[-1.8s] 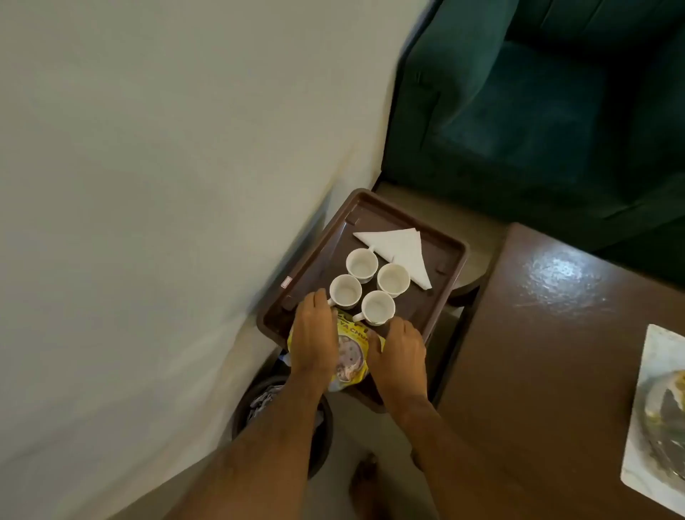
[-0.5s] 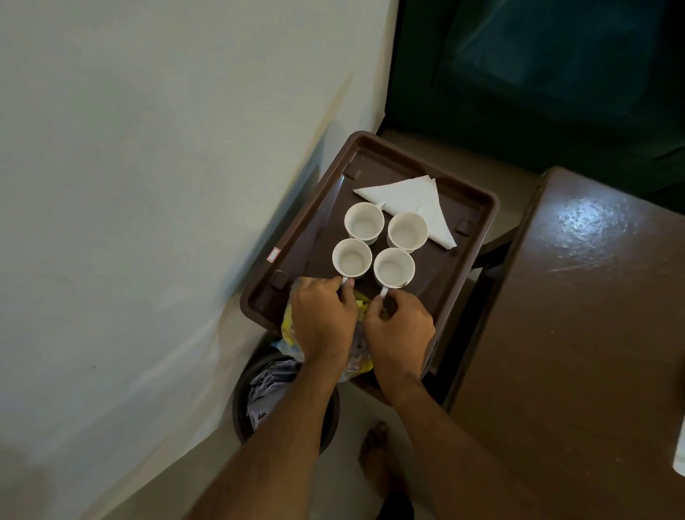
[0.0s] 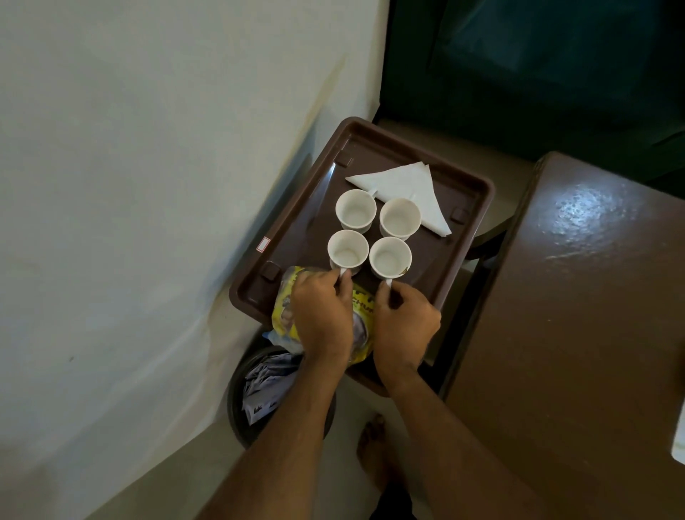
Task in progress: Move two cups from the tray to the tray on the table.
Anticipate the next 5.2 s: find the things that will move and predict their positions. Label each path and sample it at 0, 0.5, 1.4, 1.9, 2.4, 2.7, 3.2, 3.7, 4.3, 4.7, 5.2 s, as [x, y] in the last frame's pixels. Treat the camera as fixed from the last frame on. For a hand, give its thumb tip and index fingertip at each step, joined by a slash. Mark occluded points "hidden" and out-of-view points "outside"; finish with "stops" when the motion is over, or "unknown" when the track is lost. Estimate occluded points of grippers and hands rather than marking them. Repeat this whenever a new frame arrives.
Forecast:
white cup: [348, 250] [351, 257] [630, 352] outside outside outside outside outside outside outside hidden
white cup: [391, 258] [417, 262] outside outside outside outside outside outside outside outside hidden
left hand: [340, 269]/[342, 292] [349, 284]/[355, 303] [638, 391]/[632, 392] outside outside outside outside outside outside outside [494, 308]/[466, 282]
right hand: [387, 281]/[380, 295] [416, 290]/[408, 305] outside/[681, 405] outside outside outside outside outside outside outside [556, 317]/[584, 291]

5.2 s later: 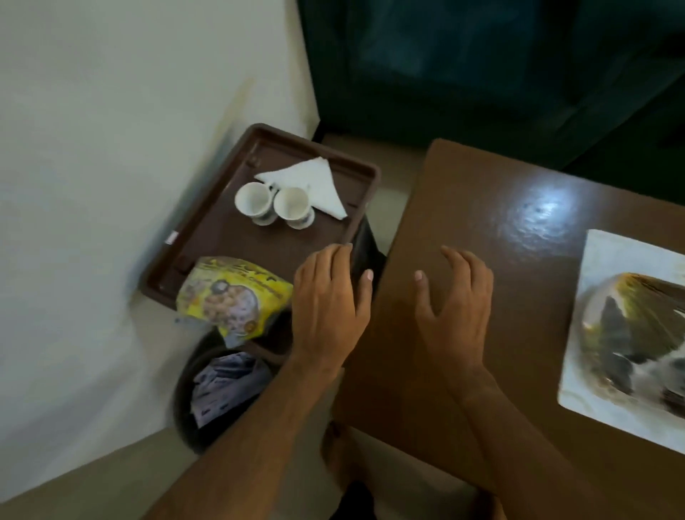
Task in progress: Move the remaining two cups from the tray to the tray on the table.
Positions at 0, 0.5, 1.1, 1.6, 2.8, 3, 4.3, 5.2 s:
white cup: [254, 201] [254, 201] [265, 209] [261, 217] [263, 213] [269, 208] [658, 309] outside
white cup: [292, 205] [292, 205] [298, 208] [299, 219] [306, 214] [316, 208] outside outside
left hand: [365, 271]/[346, 252] [274, 222]/[261, 190] [257, 231]/[262, 184] [257, 236]/[245, 231] [262, 231]/[265, 237] [270, 227]/[273, 231] [647, 333]/[634, 342] outside
right hand: [422, 275]/[446, 250] [316, 232]/[322, 192] [317, 227]/[309, 186] [302, 241]/[317, 212] [308, 233]/[307, 242] [318, 228]/[317, 236] outside outside

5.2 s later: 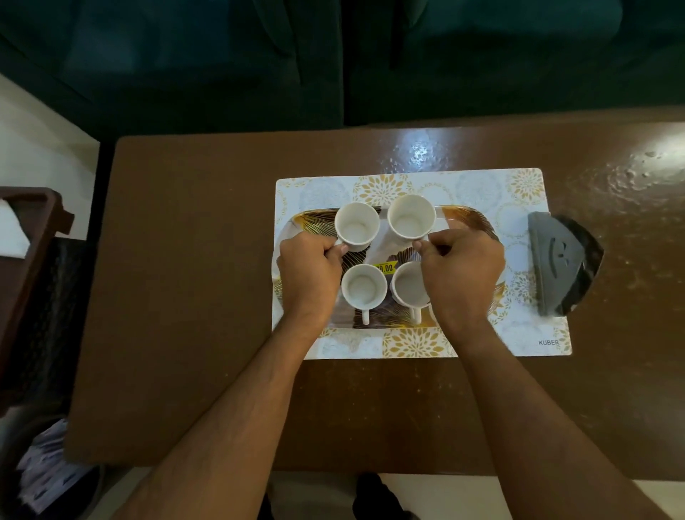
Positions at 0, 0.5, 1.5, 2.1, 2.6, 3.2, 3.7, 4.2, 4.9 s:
white cup: [412, 285] [412, 285] [412, 285] [412, 285] [412, 285] [412, 285] [413, 285] [415, 283] [387, 292]
white cup: [411, 217] [406, 225] [401, 228] [405, 228] [408, 230] stops
left hand: [346, 239]/[338, 258] [346, 245]/[339, 257] [352, 252]/[370, 204] [373, 245]/[341, 203] [382, 246]/[347, 208] [376, 244]/[336, 208] [385, 307]/[350, 274] [382, 302]/[351, 271] [310, 288]/[281, 253]
right hand: [420, 236]/[423, 247] [417, 242]/[418, 245] [413, 241]/[401, 186] [396, 246]/[423, 191] [397, 249]/[427, 196] [394, 244]/[436, 200] [397, 306]/[427, 271] [400, 300]/[429, 268] [338, 286]/[379, 246]

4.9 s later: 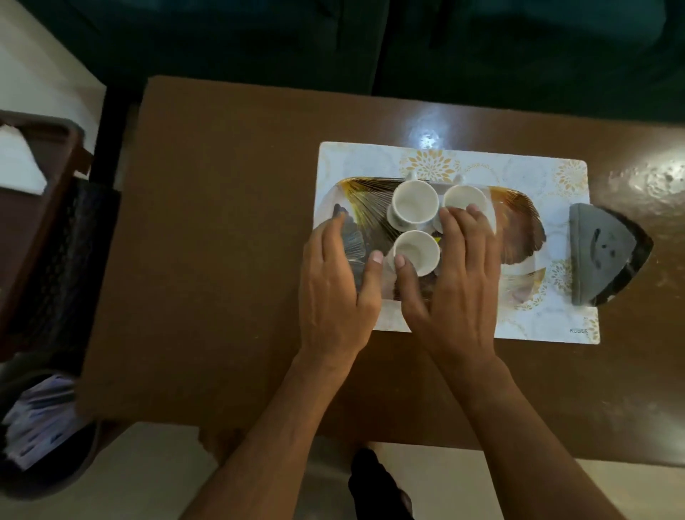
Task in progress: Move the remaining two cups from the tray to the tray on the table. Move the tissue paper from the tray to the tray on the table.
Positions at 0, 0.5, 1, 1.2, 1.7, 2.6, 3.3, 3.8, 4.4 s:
folded white tissue paper: [16, 163] [16, 163] [16, 163] [16, 163] [2, 158] outside outside [183, 223] [478, 229]
left hand: [376, 249]/[344, 212] [43, 283]/[8, 246] outside outside outside outside outside [178, 230]/[192, 224] [453, 271]/[443, 250]
right hand: [405, 250]/[448, 214] [84, 280]/[121, 225] outside outside [26, 199]/[19, 174] outside outside/[20, 148] [188, 200]/[198, 188] [490, 218]/[522, 197]

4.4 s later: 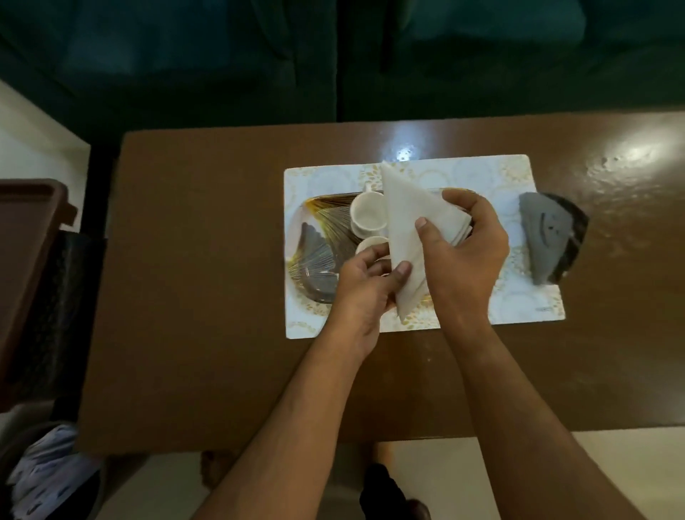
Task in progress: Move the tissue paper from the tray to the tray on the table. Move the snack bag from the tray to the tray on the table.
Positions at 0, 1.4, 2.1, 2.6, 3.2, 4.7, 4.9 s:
folded white tissue paper: [414, 227] [591, 196] [534, 200] [482, 204] hidden hidden hidden
left hand: [407, 269]/[398, 251] [549, 248]/[535, 230] [496, 222]/[490, 189] [253, 252]/[230, 206] outside outside outside
right hand: [424, 216]/[449, 194] [593, 213]/[612, 186] [548, 198]/[564, 182] [309, 243]/[325, 209] outside outside outside

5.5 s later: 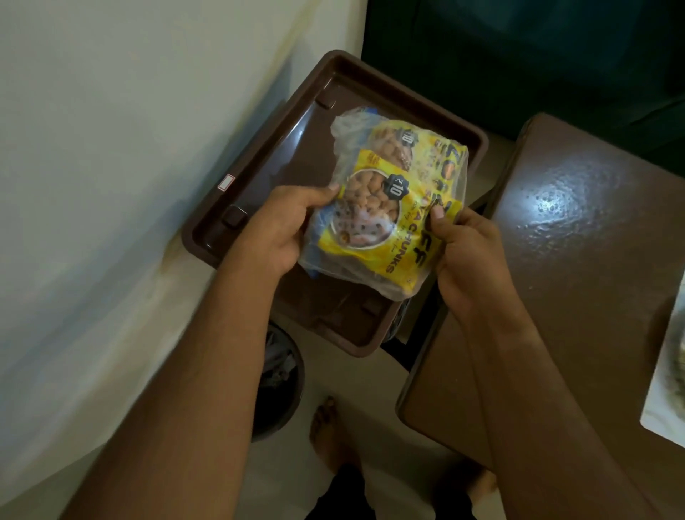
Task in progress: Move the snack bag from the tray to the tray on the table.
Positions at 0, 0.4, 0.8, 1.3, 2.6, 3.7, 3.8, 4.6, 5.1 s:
clear zip bag with blue seal: [385, 205] [367, 211] [364, 210] [371, 187] [359, 185] [361, 191] [358, 193] [382, 187] [318, 219]
yellow soya chunks packet: [382, 221] [382, 235] [391, 235] [377, 209] [352, 209] [338, 263] [335, 268] [372, 300] [372, 300]
yellow soya chunks packet: [420, 153] [398, 162] [400, 165] [437, 189] [423, 207] [412, 304] [407, 318] [410, 328] [410, 328]
left hand: [339, 195]/[347, 199] [336, 218]/[307, 198] [292, 183]/[280, 195] [349, 216]/[347, 280] [295, 180]/[270, 164] [234, 134]/[193, 126] [232, 150]/[198, 123] [347, 233]/[323, 230] [303, 215]/[318, 226]
right hand: [431, 213]/[418, 208] [422, 215]/[412, 211] [433, 216]/[425, 210] [408, 210]/[412, 208] [463, 172]/[462, 145] [498, 122]/[514, 128] [483, 124]/[520, 105] [441, 198]/[423, 145] [338, 270]/[339, 244]

